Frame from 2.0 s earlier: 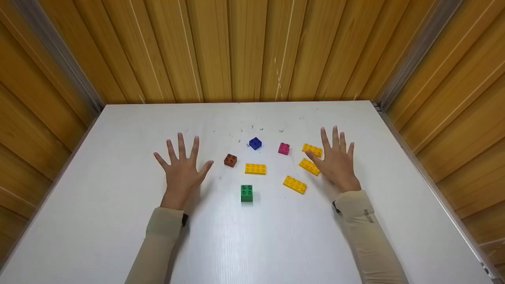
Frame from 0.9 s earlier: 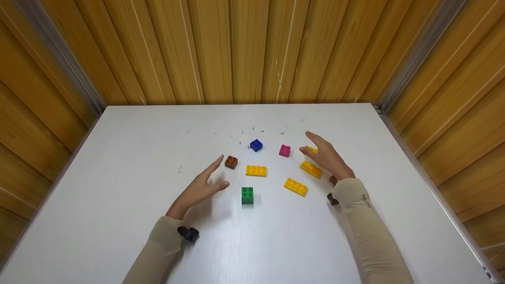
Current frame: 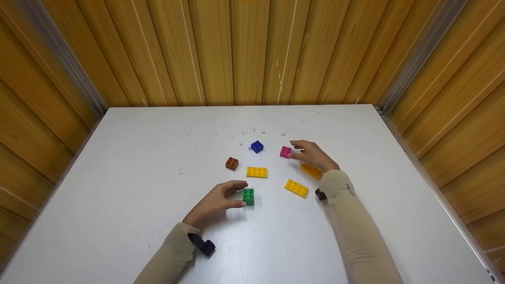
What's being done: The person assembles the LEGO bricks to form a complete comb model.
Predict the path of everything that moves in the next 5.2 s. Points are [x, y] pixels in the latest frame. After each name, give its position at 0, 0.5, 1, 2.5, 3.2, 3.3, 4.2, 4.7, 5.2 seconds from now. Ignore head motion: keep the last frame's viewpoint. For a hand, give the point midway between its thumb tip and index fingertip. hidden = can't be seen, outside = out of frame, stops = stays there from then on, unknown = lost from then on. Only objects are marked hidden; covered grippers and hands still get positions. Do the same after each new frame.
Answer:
pink square brick: [286, 152] [284, 152] [284, 153] [284, 154] [284, 154] [284, 154] [280, 153] [275, 156] [269, 163]
right hand: [293, 151] [289, 154] [287, 156] [288, 156] [288, 157] [288, 157] [284, 155] [279, 158] [273, 167]

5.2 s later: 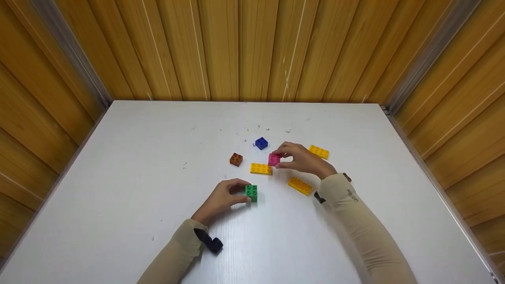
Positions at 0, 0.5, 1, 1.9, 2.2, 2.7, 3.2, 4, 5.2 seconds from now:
pink square brick: [274, 160] [266, 171] [257, 184] [252, 188] stops
right hand: [278, 164] [271, 176] [262, 188] [258, 194] stops

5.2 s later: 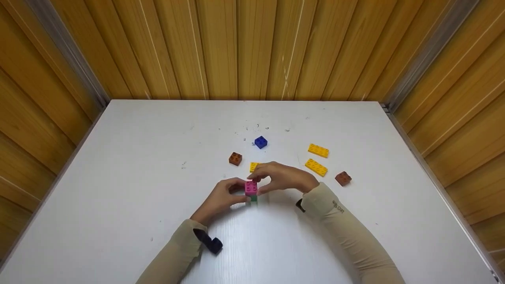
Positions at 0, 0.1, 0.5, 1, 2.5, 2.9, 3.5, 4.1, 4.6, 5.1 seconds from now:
flat yellow 2x4 brick: [254, 166] [254, 166] [254, 166] [254, 166] [259, 168] [260, 168] [261, 167] stops
right hand: [257, 190] [258, 189] [260, 180] [263, 171] [262, 172] [262, 173] [263, 172] [265, 171] [266, 171] [265, 175]

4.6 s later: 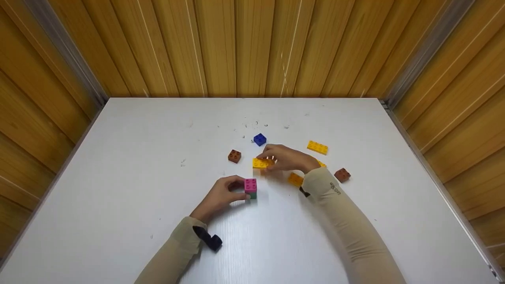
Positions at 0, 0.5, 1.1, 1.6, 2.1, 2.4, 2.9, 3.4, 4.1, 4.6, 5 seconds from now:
flat yellow 2x4 brick: [263, 164] [262, 168] [258, 174] [257, 180] stops
right hand: [265, 168] [264, 172] [260, 180] [260, 186] stops

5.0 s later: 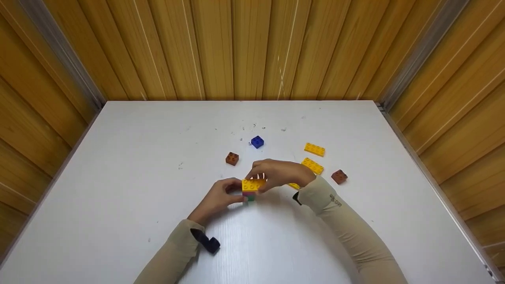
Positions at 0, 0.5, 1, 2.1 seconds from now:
right hand: [257, 191] [256, 181] [259, 157] [264, 145]

